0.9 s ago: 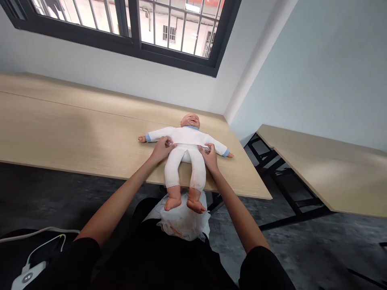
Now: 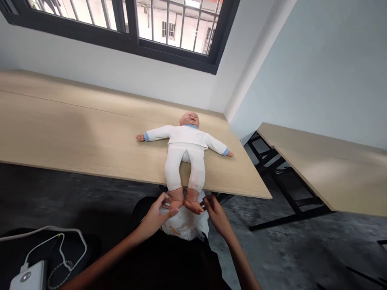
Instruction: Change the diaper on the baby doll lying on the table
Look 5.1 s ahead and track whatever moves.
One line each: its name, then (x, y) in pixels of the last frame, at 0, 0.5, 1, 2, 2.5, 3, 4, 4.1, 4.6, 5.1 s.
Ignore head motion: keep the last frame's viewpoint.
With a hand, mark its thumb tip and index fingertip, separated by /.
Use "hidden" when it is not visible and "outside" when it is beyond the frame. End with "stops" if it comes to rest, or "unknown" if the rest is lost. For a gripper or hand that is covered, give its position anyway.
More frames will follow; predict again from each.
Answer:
white disposable diaper: (184, 222) (180, 220) (176, 220) (244, 227) (205, 230) (196, 228) (192, 228) (193, 227) (194, 230) (199, 227)
left hand: (177, 208)/(176, 202) (173, 233)/(182, 207) (151, 219)/(164, 210) (184, 241)/(195, 231) (199, 211)/(199, 190) (192, 196)/(194, 182) (207, 190)/(208, 175) (212, 198)/(214, 179) (215, 207)/(216, 178) unknown
right hand: (204, 201)/(202, 203) (190, 225)/(177, 208) (196, 213)/(188, 207) (287, 203)/(276, 196) (230, 186)/(224, 185) (224, 182)/(218, 181) unknown

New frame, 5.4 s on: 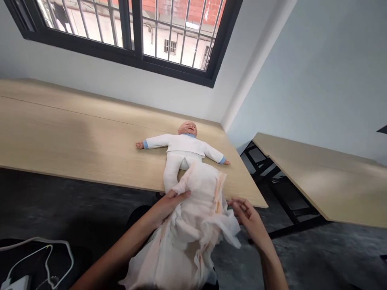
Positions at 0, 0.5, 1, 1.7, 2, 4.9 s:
baby doll in white outfit: (184, 155) (184, 155) (184, 155) (184, 155) (184, 155) (188, 133)
white disposable diaper: (186, 226) (188, 228) (187, 230) (190, 234) (189, 237) (172, 183)
left hand: (194, 193)/(193, 192) (195, 195)/(194, 192) (198, 202)/(195, 201) (201, 204)/(198, 200) unknown
right hand: (229, 208)/(227, 203) (222, 218)/(220, 215) (206, 192)/(226, 172) (208, 201)/(204, 195) (199, 209)/(202, 193) (190, 158)/(196, 151)

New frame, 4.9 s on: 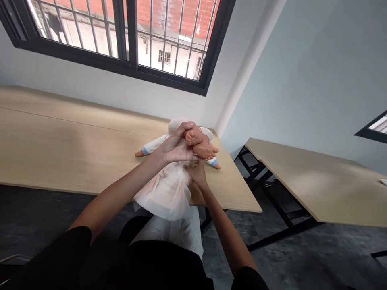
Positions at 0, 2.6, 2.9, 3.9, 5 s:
baby doll in white outfit: (183, 141) (177, 157) stops
white disposable diaper: (167, 191) (170, 180) (169, 179) (167, 178) (180, 188)
left hand: (195, 123)/(194, 131) (161, 190)/(171, 195) (160, 191)/(176, 191) (150, 189)/(160, 195) (153, 188)/(163, 197)
right hand: (185, 165)/(191, 157) (183, 169)/(181, 165) unknown

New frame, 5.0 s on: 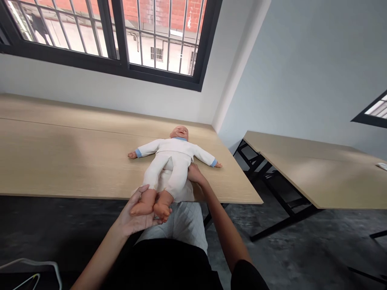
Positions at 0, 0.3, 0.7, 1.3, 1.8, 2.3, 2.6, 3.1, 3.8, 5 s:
left hand: (153, 189)/(164, 196) (151, 186)/(159, 195) (150, 187)/(157, 195) (145, 187)/(154, 191) (145, 187)/(154, 189) (142, 186)/(151, 189) (143, 185)/(152, 189) stops

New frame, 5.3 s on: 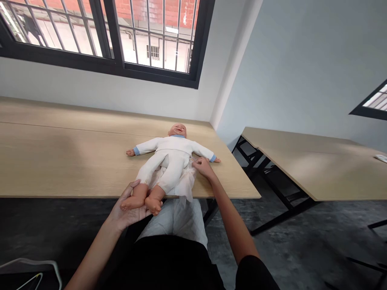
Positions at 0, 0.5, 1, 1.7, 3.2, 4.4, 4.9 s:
baby doll in white outfit: (171, 153) (171, 153) (173, 154) (176, 155) stops
white disposable diaper: (183, 182) (183, 182) (172, 179) (179, 183) (167, 177) (172, 160) (180, 162)
left hand: (143, 184)/(152, 186) (144, 185)/(152, 186) (161, 188)/(175, 197) (170, 192)/(182, 203) (164, 170)/(168, 155) (174, 169)/(173, 159) (173, 156)/(172, 155)
right hand: (192, 164)/(196, 169) (189, 163)/(191, 164) (195, 163)/(195, 163) (200, 182)/(203, 166) (169, 186)/(160, 182) (168, 147)/(174, 151) (193, 134)/(193, 138)

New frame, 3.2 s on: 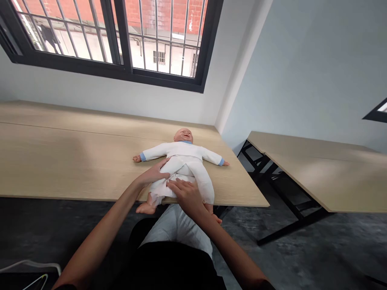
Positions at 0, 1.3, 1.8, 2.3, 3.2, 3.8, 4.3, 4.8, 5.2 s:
white disposable diaper: (172, 182) (178, 164) (186, 166) (183, 165) (182, 163) (172, 160) (167, 159) stops
left hand: (170, 175)/(173, 159) (180, 174)/(178, 163) (178, 161)/(178, 159) (174, 159)/(172, 164) (192, 187)/(211, 177) (192, 168)/(194, 161) (185, 168)/(185, 159) (184, 171)/(186, 161) (188, 174)/(190, 167)
right hand: (174, 191)/(165, 187) (174, 151)/(180, 155) (199, 138)/(199, 143) (189, 163)/(186, 154) (210, 170)/(207, 165) unknown

